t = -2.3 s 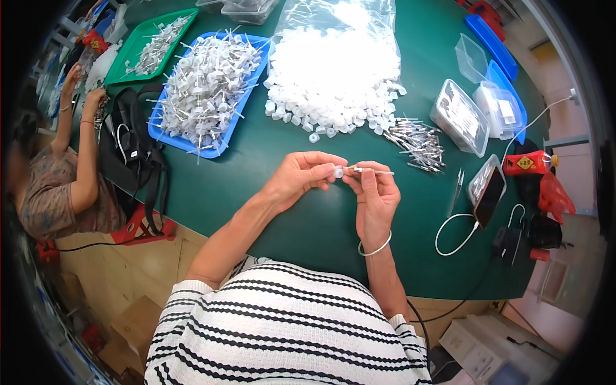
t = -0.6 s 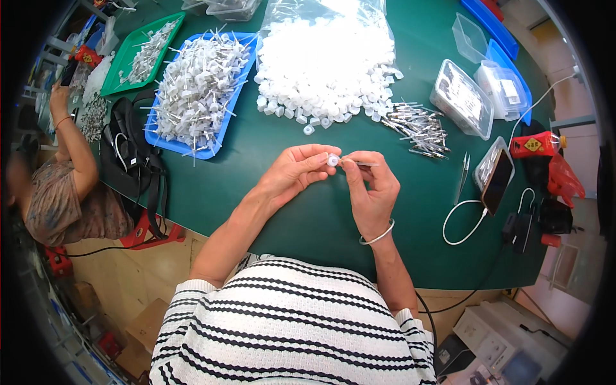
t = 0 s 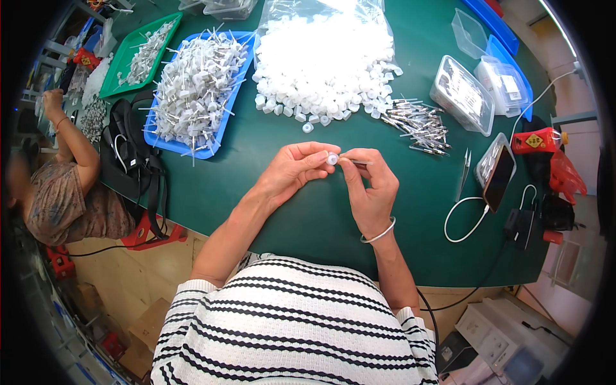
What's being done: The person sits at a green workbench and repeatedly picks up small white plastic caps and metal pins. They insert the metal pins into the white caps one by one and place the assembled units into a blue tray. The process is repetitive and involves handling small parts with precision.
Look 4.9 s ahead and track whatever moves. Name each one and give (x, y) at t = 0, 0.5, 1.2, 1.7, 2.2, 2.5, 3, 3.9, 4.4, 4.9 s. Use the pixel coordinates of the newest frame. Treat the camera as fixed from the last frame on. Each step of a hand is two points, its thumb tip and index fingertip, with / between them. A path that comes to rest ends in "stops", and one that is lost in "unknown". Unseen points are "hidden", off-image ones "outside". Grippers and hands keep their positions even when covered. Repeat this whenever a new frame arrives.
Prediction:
white plastic cap: (332, 159) (330, 160) (330, 161) (330, 163) (330, 166) (329, 168) (329, 169) (333, 158) (345, 158) (337, 160)
left hand: (324, 153)/(336, 150) (323, 153)/(335, 151) (322, 152)/(334, 152) (323, 154)/(333, 154) (324, 156)/(333, 157) (325, 157)/(333, 159) (326, 159)/(333, 161) (328, 157)/(334, 146) (341, 162)/(345, 152) (332, 165)/(338, 152)

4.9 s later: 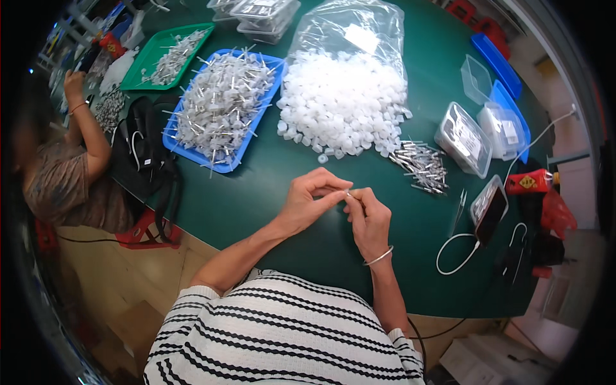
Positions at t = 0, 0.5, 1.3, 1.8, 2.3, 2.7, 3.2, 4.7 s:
white plastic cap: (346, 192) (350, 194) (355, 208) (345, 218) (251, 143) hidden hidden hidden
metal pin: hidden (356, 201) hidden hidden (262, 133) hidden hidden hidden
metal pin: hidden hidden hidden hidden hidden hidden (399, 188) (374, 192)
left hand: (341, 195)/(348, 185) (345, 202)/(348, 189) (344, 208)/(350, 202) (349, 211)/(346, 209) (246, 134)/(248, 134) (191, 102)/(191, 97) (262, 142)/(262, 133) (352, 195)/(354, 188)
right hand: (350, 195)/(351, 198) (357, 198)/(351, 201) (357, 205)/(346, 213) (349, 215)/(340, 223) (429, 197)/(431, 191) (429, 196)/(430, 192) (400, 192)/(395, 180) (375, 191)/(377, 188)

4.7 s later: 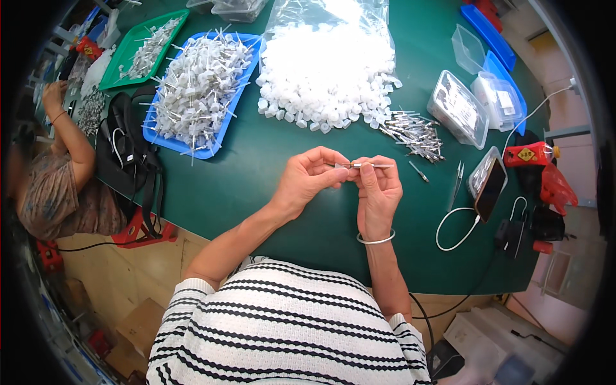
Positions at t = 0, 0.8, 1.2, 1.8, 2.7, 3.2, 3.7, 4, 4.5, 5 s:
metal pin: (366, 166) (364, 172) (374, 171) (373, 169) (367, 169) (366, 170) (365, 170) (363, 171) (361, 172) (347, 172)
left hand: (342, 171)/(343, 163) (340, 170)/(341, 165) (329, 160)/(337, 152) (332, 161)/(341, 156) (331, 159)/(343, 157) (331, 160)/(343, 159) (331, 161)/(343, 161) (332, 161)/(344, 161) (332, 162)/(342, 161) (330, 164)/(335, 148)
right hand: (366, 165)/(369, 161) (362, 172)/(362, 168) (369, 171)/(374, 167) (360, 168)/(365, 166) (354, 169)/(363, 165) (352, 169)/(361, 167) (351, 170)/(359, 167) (348, 172)/(358, 168) (346, 172)/(353, 169) (349, 176)/(352, 173)

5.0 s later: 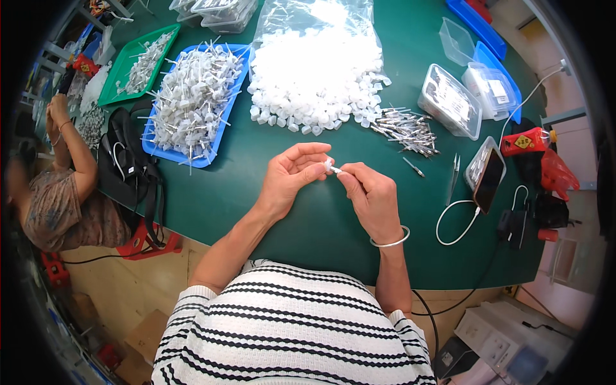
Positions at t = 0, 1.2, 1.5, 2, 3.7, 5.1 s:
white plastic cap: (329, 166) (336, 172) (332, 177) (328, 190) hidden hidden
metal pin: (414, 167) (414, 167) (414, 167) (414, 167) (414, 167) (360, 155)
left hand: (322, 164)/(327, 149) (331, 182)/(331, 162) (323, 183)/(325, 172) (327, 184)/(323, 181) (219, 97)/(219, 85) (331, 167)/(340, 158)
right hand: (341, 176)/(344, 173) (344, 174)/(336, 182) (343, 178)/(331, 187) (338, 187)/(327, 198) (420, 167)/(421, 163) (360, 159)/(358, 154)

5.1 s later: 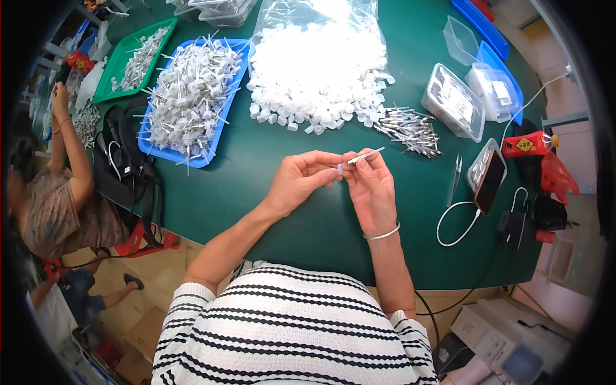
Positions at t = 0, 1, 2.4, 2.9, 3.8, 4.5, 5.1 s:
metal pin: (364, 156) (370, 162) (367, 170) (365, 171) (361, 173) stops
right hand: (363, 161)/(362, 155) (366, 162)/(367, 158) (354, 169)/(356, 166) (353, 170)/(354, 167) (349, 173)/(353, 167) stops

